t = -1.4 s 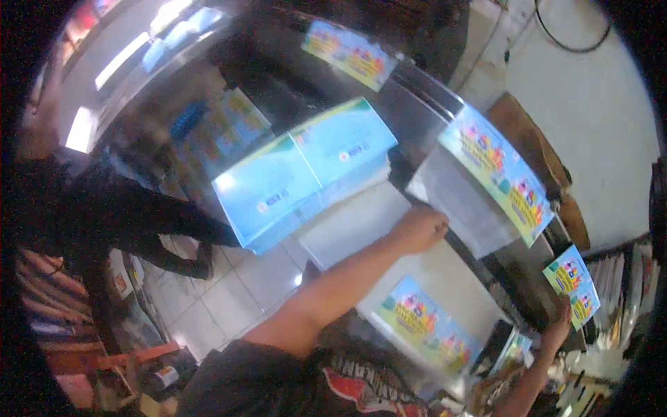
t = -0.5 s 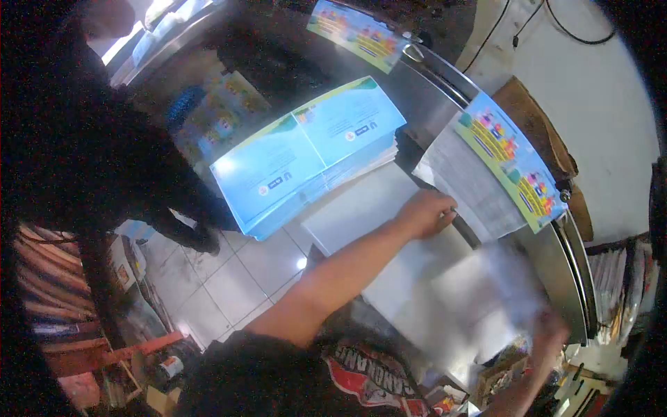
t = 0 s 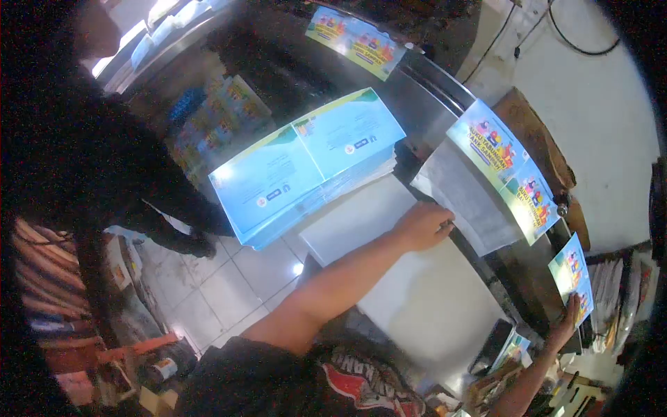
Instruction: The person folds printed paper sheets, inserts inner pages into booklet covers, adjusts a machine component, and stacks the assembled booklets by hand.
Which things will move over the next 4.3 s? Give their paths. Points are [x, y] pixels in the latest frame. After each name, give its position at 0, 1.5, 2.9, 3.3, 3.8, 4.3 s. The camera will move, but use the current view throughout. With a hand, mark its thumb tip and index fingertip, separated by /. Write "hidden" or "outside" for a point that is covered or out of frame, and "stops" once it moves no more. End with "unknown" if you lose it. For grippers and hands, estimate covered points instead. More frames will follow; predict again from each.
colorful cartoon booklet: [571, 276] [356, 41] stops
left hand: [449, 227]/[449, 219] [447, 225]/[447, 216] [450, 230]/[451, 222] [294, 266]/[287, 246] [220, 198]/[230, 197] [241, 201]/[228, 188]
right hand: [566, 311]/[573, 295] [436, 314]/[442, 303] [440, 318]/[444, 309] [467, 227]/[464, 220] [393, 162]/[395, 150] [405, 149]/[391, 157]

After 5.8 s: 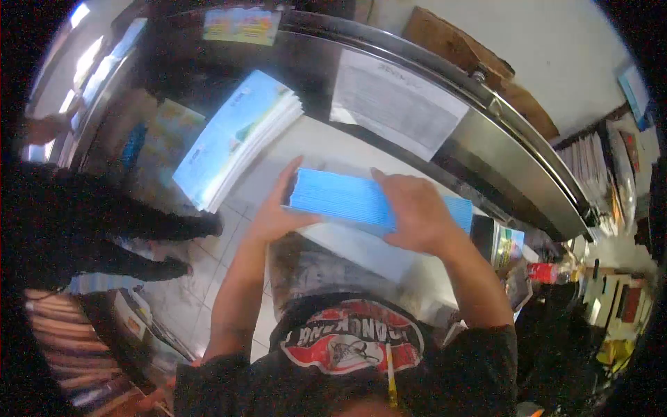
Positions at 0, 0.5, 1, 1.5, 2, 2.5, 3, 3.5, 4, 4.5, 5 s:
stack of blue booklets: [370, 203] [380, 209] [380, 223] [380, 233] [377, 238] [394, 222] [393, 226] [393, 226] [395, 221] stops
light blue booklet: hidden hidden hidden hidden hidden [401, 219] [419, 173] [430, 157] [392, 60] [399, 64] [399, 64]
light blue booklet: hidden hidden hidden hidden hidden hidden hidden hidden [401, 216] [402, 222] [558, 90]
left hand: [318, 222]/[300, 161] [322, 226]/[308, 181] [302, 212]/[298, 185] [308, 211]/[300, 181] [328, 230]/[303, 179] [363, 192]/[350, 182] [390, 272]/[393, 239] [380, 267]/[379, 232] [302, 160]/[293, 145] [305, 160]/[300, 151] [303, 160]/[299, 154]
right hand: [400, 232]/[385, 177] [435, 249]/[464, 214] [449, 248]/[463, 223] [455, 248]/[464, 221] [434, 263]/[462, 220] [422, 255]/[453, 216] [455, 182]/[445, 168] [470, 140]/[465, 126] [386, 81]/[387, 73] [412, 261]/[416, 228] [585, 153]/[582, 129]

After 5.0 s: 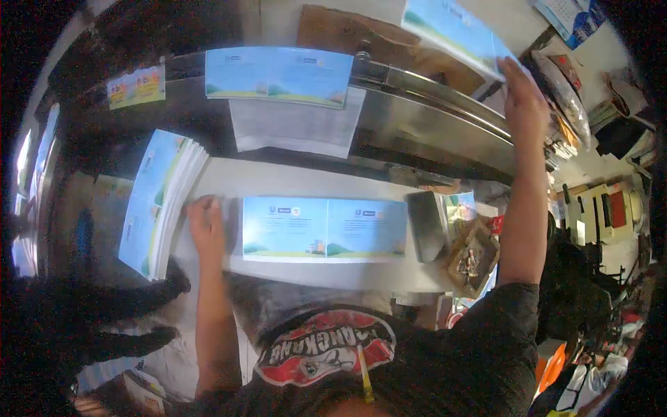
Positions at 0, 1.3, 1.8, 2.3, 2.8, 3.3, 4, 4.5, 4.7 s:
light blue booklet: [459, 36] [297, 77] [297, 77] [297, 77] [297, 77] [297, 77] hidden hidden hidden
light blue booklet: [325, 227] [324, 186] [444, 107] [259, 87] stops
light blue booklet: hidden hidden [295, 234] [287, 237] [343, 187] [432, 111] [252, 91] stops
light blue booklet: hidden hidden hidden hidden hidden [299, 233] [251, 244] [380, 128] [91, 114]
left hand: [215, 205]/[212, 200] [249, 229]/[232, 198] [239, 226]/[223, 202] stops
right hand: [509, 91]/[496, 67] [365, 165]/[356, 150] [475, 143]/[471, 124] [337, 278]/[319, 242] [440, 160]/[428, 138] [464, 160]/[456, 140] [409, 197]/[399, 180] [478, 147]/[474, 131] [415, 191]/[417, 167]

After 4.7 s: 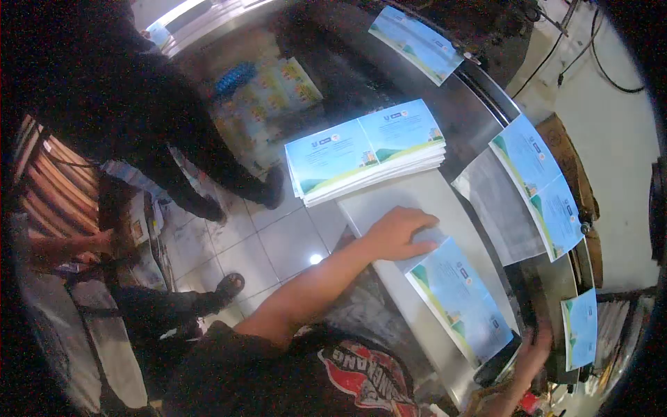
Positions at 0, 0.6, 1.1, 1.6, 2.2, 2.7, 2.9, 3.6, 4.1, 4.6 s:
light blue booklet: [460, 298] [521, 307] [580, 303] [413, 45] stops
light blue booklet: hidden hidden [461, 300] [461, 297] [482, 297] [590, 301] [548, 182] stops
light blue booklet: hidden hidden hidden hidden hidden [467, 302] [467, 302] [595, 282] [585, 302] [585, 302]
left hand: [432, 247]/[434, 224] [432, 247]/[433, 224] [432, 246]/[434, 222] [431, 244]/[435, 221] [433, 245]/[436, 222] [436, 246]/[438, 224] [438, 246]/[439, 226] [417, 233]/[427, 211] [278, 33]/[297, 43] outside
right hand: [525, 334]/[540, 321] [562, 340]/[568, 327] [569, 341]/[577, 328] [446, 349]/[468, 319] [534, 338]/[534, 318] [576, 336]/[583, 320] [557, 345]/[566, 332] [580, 251]/[585, 234] [398, 379]/[407, 379] [370, 378]/[380, 379]

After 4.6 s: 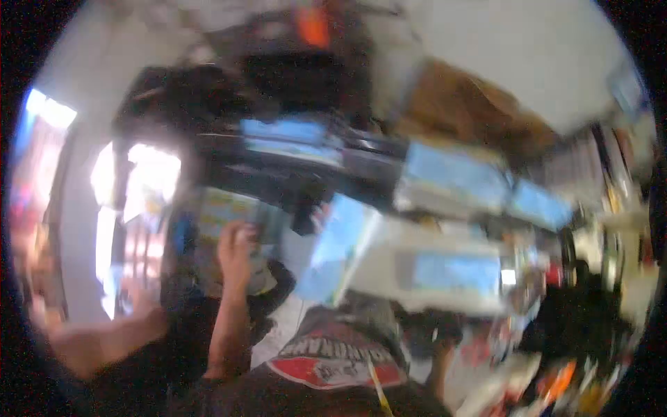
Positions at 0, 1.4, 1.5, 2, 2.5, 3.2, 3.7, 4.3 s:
left hand: [235, 231]/[240, 224] [217, 22]/[219, 21] [221, 19]/[224, 17] [220, 17]/[227, 12] [219, 16]/[226, 6] [221, 14]/[225, 6] stops
right hand: [438, 338]/[445, 333] outside outside [256, 0]/[257, 4] [266, 3]/outside outside [237, 0]/outside [224, 2]/[226, 3]

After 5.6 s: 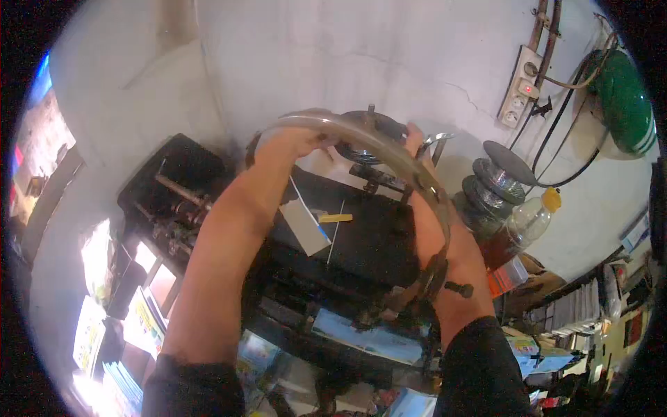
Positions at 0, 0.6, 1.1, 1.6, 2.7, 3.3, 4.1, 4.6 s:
left hand: [331, 140]/[329, 130] [329, 135]/[333, 116] [334, 112]/[336, 122] [370, 127]/[368, 122] [363, 123]/[367, 112] [346, 124]/[356, 107] [329, 123]/[342, 106] [323, 121]/[336, 110]
right hand: [406, 120]/[387, 122] [430, 94]/[417, 102] [415, 101]/[393, 117] [376, 125]/[379, 117] [404, 102]/[397, 110] [414, 109]/[400, 109] [461, 179]/[463, 155] unknown

